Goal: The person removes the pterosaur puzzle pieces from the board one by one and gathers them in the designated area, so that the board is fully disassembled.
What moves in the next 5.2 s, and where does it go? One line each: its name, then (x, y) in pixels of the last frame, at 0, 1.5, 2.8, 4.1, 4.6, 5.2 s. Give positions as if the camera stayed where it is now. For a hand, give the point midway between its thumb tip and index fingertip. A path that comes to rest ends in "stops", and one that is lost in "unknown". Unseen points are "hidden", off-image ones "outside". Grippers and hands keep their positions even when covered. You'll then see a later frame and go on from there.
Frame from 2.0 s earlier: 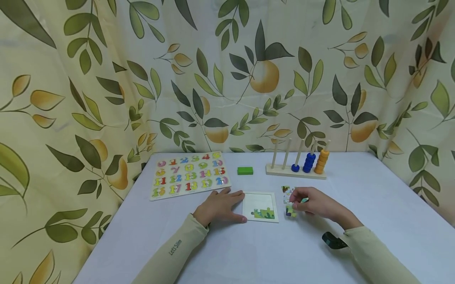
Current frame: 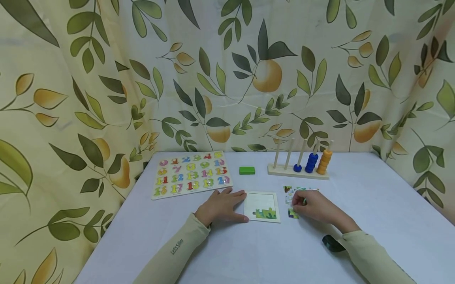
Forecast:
right hand: (301, 208) (273, 214) (272, 213) (271, 209) (270, 205) (271, 203)

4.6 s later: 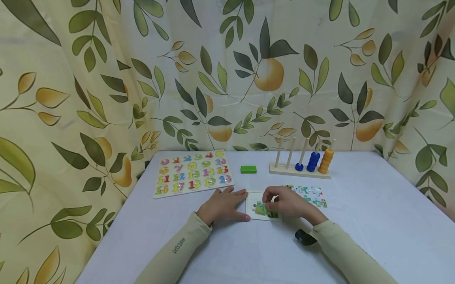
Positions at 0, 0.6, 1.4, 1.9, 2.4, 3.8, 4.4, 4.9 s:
light green and teal edge puzzle piece: (261, 209) (261, 209) (279, 203) (292, 204) (303, 204) (311, 212) stops
right hand: (272, 204) (272, 202) (290, 199) (303, 201) (312, 201) (322, 209) (320, 209) (303, 202)

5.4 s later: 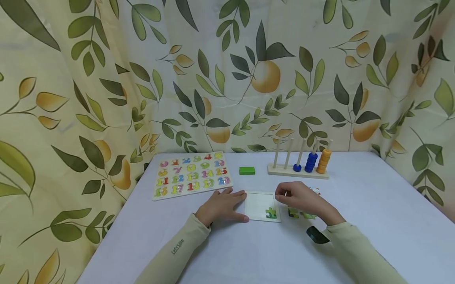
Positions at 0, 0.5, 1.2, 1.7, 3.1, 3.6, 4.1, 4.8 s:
green leafy corner puzzle piece: (271, 213) (271, 213) (271, 213) (271, 212) (302, 202) (322, 206) (324, 212) (323, 213)
right hand: (283, 199) (278, 206) (277, 212) (278, 207) (309, 195) (330, 198) (332, 204) (329, 205)

